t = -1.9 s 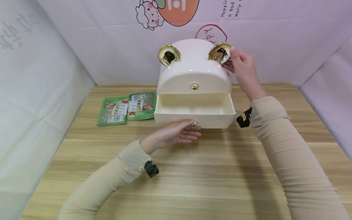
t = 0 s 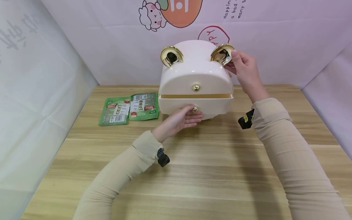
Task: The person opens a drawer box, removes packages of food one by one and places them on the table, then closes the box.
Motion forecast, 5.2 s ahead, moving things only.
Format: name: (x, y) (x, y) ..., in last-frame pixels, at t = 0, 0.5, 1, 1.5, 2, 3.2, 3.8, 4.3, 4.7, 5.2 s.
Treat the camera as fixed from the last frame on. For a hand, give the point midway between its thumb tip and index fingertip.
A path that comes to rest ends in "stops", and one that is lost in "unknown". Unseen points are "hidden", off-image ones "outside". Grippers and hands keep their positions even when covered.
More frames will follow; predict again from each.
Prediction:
white curved drawer with gold knob: (207, 117) (207, 117) (207, 117) (207, 117) (207, 117) (194, 115) stops
left hand: (201, 109) (198, 105) (197, 109) (194, 117) (196, 120) (198, 118) (200, 118) stops

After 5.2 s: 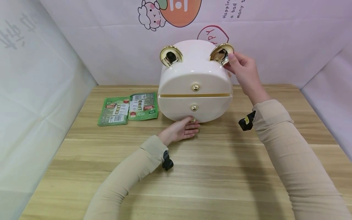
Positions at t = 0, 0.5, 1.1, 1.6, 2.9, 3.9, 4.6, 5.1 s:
white curved drawer with gold knob: (194, 117) (194, 118) (194, 118) (194, 118) (194, 117) (194, 122) (195, 127) (196, 129)
left hand: (200, 120) (200, 120) (200, 120) (200, 121) (200, 121) (200, 129) (202, 140) (202, 144)
right hand: (229, 54) (224, 68) (224, 84) stops

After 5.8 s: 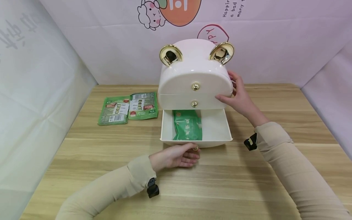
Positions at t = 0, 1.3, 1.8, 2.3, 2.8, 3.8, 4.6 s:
left hand: (202, 149) (201, 157) (201, 166) (193, 137) (182, 119) (186, 124) (186, 122)

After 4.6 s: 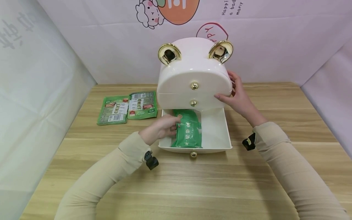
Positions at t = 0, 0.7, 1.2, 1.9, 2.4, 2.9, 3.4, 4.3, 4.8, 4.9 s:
green food pouch with white lettering: (186, 129) (188, 129) (191, 129) (194, 130) (195, 134) (193, 137) (179, 140) (146, 135) (133, 127) (133, 127)
left hand: (186, 121) (184, 121) (185, 120) (188, 118) (191, 122) (189, 122) (178, 123) (145, 121) (128, 117) (127, 118)

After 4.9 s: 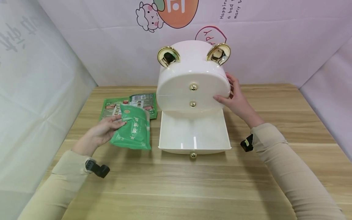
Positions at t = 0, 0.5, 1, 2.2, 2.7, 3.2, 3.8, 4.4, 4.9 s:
green food pouch with white lettering: (133, 128) (135, 130) (138, 134) (139, 140) stops
left hand: (127, 119) (131, 124) (134, 129) (133, 131) (133, 132) (132, 128) (133, 128) (135, 112) (162, 106)

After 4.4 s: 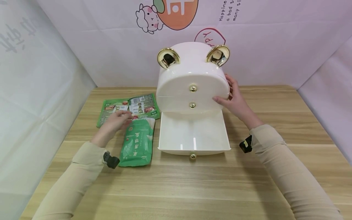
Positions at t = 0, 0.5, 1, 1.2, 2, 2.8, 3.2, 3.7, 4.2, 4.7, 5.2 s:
white curved drawer with gold knob: (194, 134) (194, 134) (194, 134) (194, 134) (194, 134) (194, 135) (194, 134) (194, 132) (192, 130) (192, 127) (193, 125)
left hand: (135, 113) (162, 107) (189, 130) (196, 141) (201, 166) (200, 158) (200, 157) (200, 153) (197, 146) (198, 140) (199, 135)

